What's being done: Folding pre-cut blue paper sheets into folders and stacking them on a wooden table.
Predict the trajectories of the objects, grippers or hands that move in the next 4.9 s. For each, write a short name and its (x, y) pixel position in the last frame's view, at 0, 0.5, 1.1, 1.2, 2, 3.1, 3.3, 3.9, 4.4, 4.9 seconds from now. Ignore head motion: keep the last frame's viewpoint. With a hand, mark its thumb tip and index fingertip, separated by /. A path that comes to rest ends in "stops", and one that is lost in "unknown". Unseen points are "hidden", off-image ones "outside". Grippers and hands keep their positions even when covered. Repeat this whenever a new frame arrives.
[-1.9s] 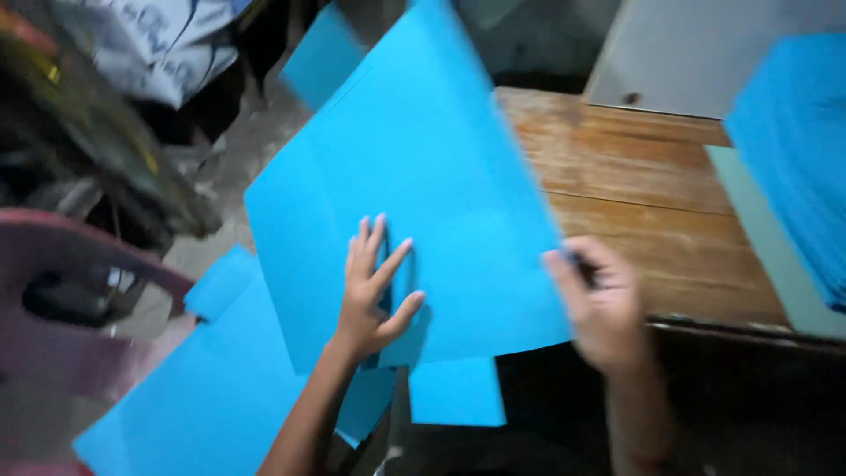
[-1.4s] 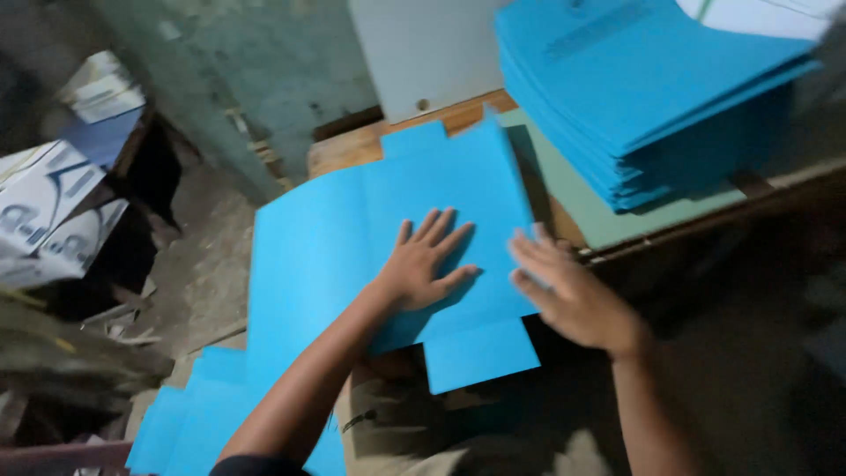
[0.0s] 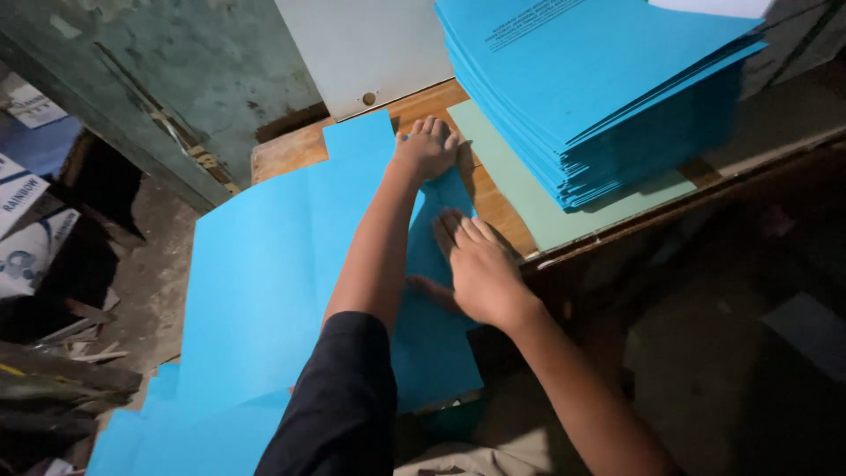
blue paper folder sheet: (337, 271) (326, 263) (312, 241) (306, 246) (295, 251) (345, 292) (344, 287) (352, 286) (339, 289) (340, 294)
left hand: (457, 134)/(441, 122) (402, 258)/(393, 212) (385, 242)/(378, 202) (382, 241)/(375, 206) (380, 318)/(384, 288) (363, 232)/(352, 192) (352, 178)/(299, 144) (378, 197)/(372, 175) (367, 202)/(346, 180) (365, 201)/(346, 178)
right hand: (427, 279)/(453, 246) (404, 270)/(433, 220) (388, 234)/(413, 196) (387, 232)/(412, 195) (387, 291)/(399, 215) (405, 221)/(436, 175) (402, 222)/(435, 174) (386, 166)/(399, 145) (373, 178)/(398, 156) (392, 190)/(408, 163)

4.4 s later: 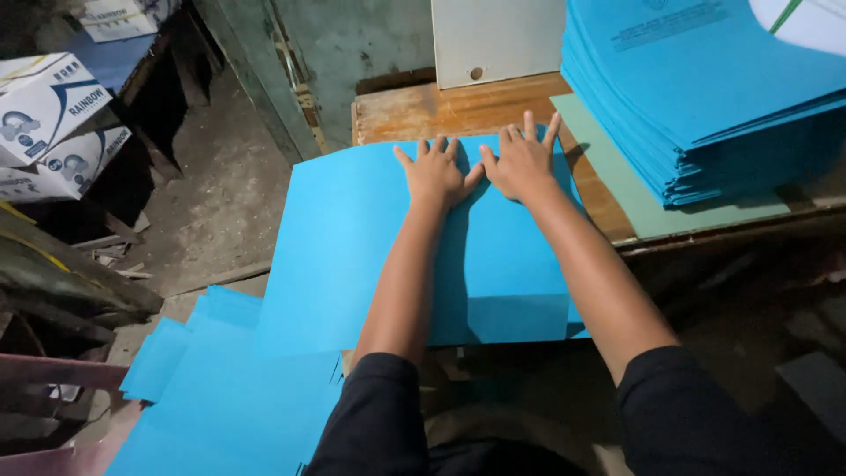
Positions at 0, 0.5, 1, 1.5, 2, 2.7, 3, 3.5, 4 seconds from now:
blue paper folder sheet: (423, 245) (428, 248) (422, 244) (443, 242) (431, 240) (518, 231) (522, 224) (512, 200) (514, 200)
left hand: (479, 165)/(456, 142) (479, 164)/(458, 140) (460, 271)/(450, 229) (400, 357)/(366, 308) (447, 347)/(390, 298) (491, 364)/(495, 351) (497, 335)/(488, 274) (497, 303)/(469, 247) (499, 306)/(469, 248)
right hand: (482, 146)/(503, 131) (509, 158)/(519, 138) (503, 173)/(511, 146) (510, 176)/(513, 143) (510, 175)/(513, 143) (645, 99)/(567, 103) (518, 171)/(523, 135) (420, 170)/(425, 148) (418, 158)/(423, 137)

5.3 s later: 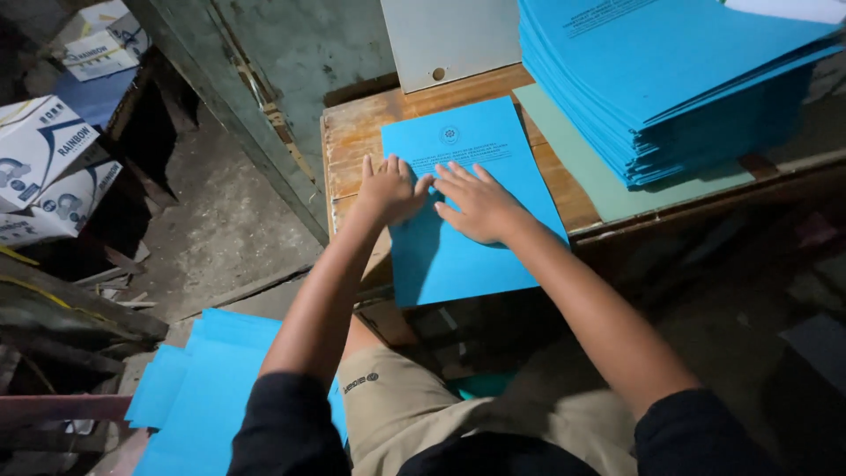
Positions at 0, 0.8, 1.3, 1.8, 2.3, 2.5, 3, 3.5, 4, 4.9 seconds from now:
blue paper folder sheet: (469, 201) (468, 200) (461, 193) (451, 169) (695, 18) (686, 24) (633, 35) stops
blue paper folder sheet: (218, 403) (218, 403) (218, 403) (218, 403) (218, 403) (218, 403) (218, 403) (218, 403) (218, 403) outside
left hand: (433, 179)/(403, 164) (455, 312)/(424, 238) (437, 292)/(425, 233) (442, 276)/(430, 225) (449, 281)/(423, 218) (453, 283)/(428, 223) (453, 284)/(433, 233) (437, 276)/(419, 241) (251, 366)/(231, 350) (287, 415)/(262, 409)
right hand: (434, 207)/(429, 184) (440, 201)/(435, 185) (492, 191)/(517, 153) (468, 234)/(475, 241) (733, 90)/(781, 86) (597, 137)/(624, 97) (573, 144)/(592, 122) (567, 115)/(616, 92) (232, 373)/(227, 353) (287, 377)/(285, 349)

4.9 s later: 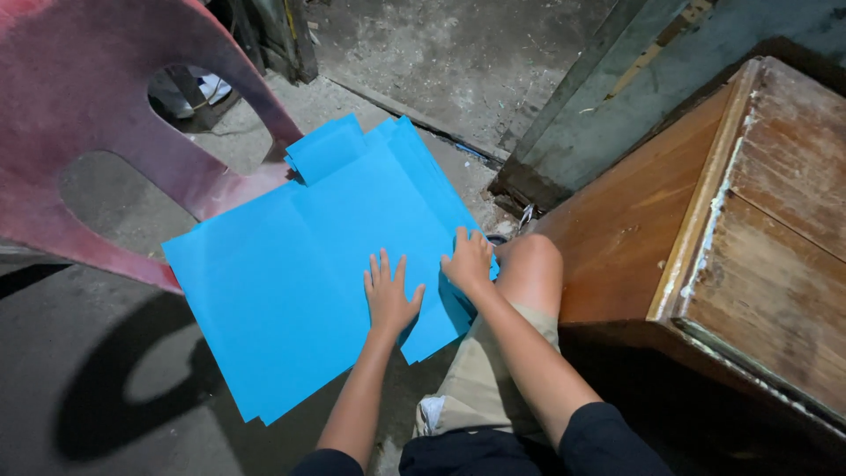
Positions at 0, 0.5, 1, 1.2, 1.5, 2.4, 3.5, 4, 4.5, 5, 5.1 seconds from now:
blue paper folder sheet: (324, 271) (344, 290) outside outside outside (842, 317) (841, 315) outside (816, 297) outside outside
left hand: (421, 285)/(403, 258) (430, 266)/(408, 234) outside outside outside outside outside outside unknown
right hand: (445, 255)/(460, 230) (461, 231)/(455, 221) outside outside outside outside outside outside stops

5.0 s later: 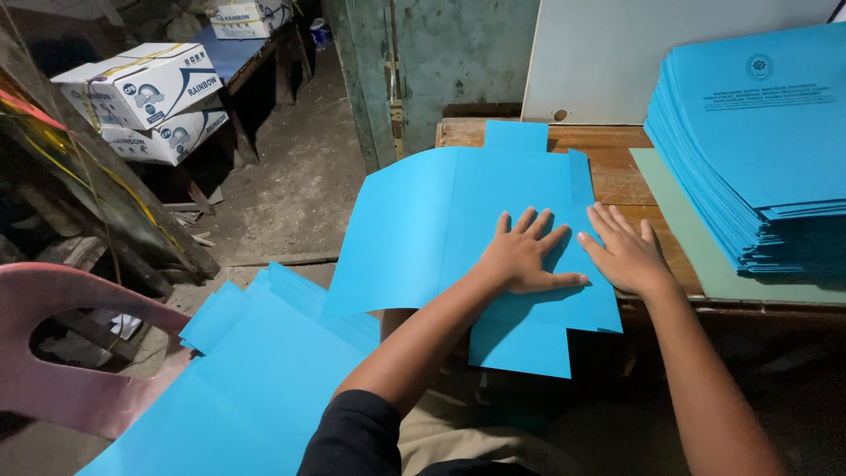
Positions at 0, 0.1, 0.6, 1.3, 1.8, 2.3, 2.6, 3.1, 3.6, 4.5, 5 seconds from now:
blue paper folder sheet: (468, 235) (468, 235) (467, 236) (474, 201) (478, 196) (472, 198) (476, 221) (481, 231) (479, 241) (468, 242) (453, 238)
left hand: (584, 280)/(567, 227) (585, 279)/(567, 227) (585, 279)/(566, 227) (589, 234)/(570, 193) (518, 254)/(509, 213) (501, 266)/(517, 227) (509, 300)/(516, 280) (629, 233)/(620, 219) (612, 180)/(594, 163) (539, 196)/(518, 174) (539, 188)/(514, 170)
right hand: (579, 232)/(588, 210) (578, 231)/(588, 209) (578, 231)/(588, 211) (577, 308)/(600, 260) (547, 263)/(599, 255) (571, 270)/(601, 249) (600, 260)/(613, 293) (616, 266)/(607, 249) (600, 256)/(602, 237) (538, 171)/(539, 155) (535, 163)/(541, 156)

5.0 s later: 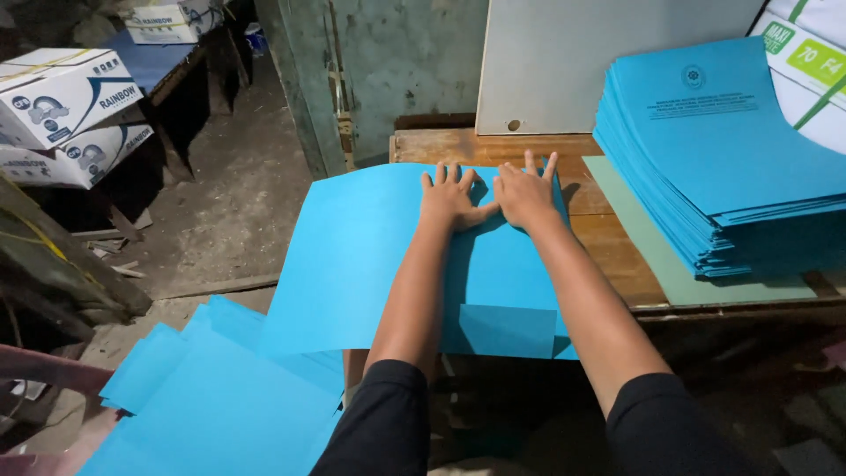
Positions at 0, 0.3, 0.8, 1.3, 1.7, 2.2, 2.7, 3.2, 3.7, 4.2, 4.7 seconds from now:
blue paper folder sheet: (416, 262) (424, 261) (432, 262) (445, 261) (450, 260) (511, 250) (515, 255) (509, 260) (516, 268) (505, 269) (506, 271)
left hand: (503, 206)/(475, 187) (497, 205)/(477, 184) (497, 205)/(480, 186) (473, 278)/(467, 267) (418, 366)/(392, 323) (513, 393)/(488, 371) (498, 316)/(467, 276) (491, 183)/(450, 165) (500, 330)/(473, 252) (504, 360)/(478, 279) (499, 356)/(471, 282)
right hand: (496, 178)/(501, 170) (496, 179)/(520, 167) (513, 233)/(524, 206) (514, 232)/(525, 206) (519, 232)/(527, 200) (548, 210)/(538, 208) (532, 223)/(538, 206) (530, 223)/(544, 207) (525, 227)/(534, 209) (480, 211)/(479, 193) (434, 181)/(443, 163)

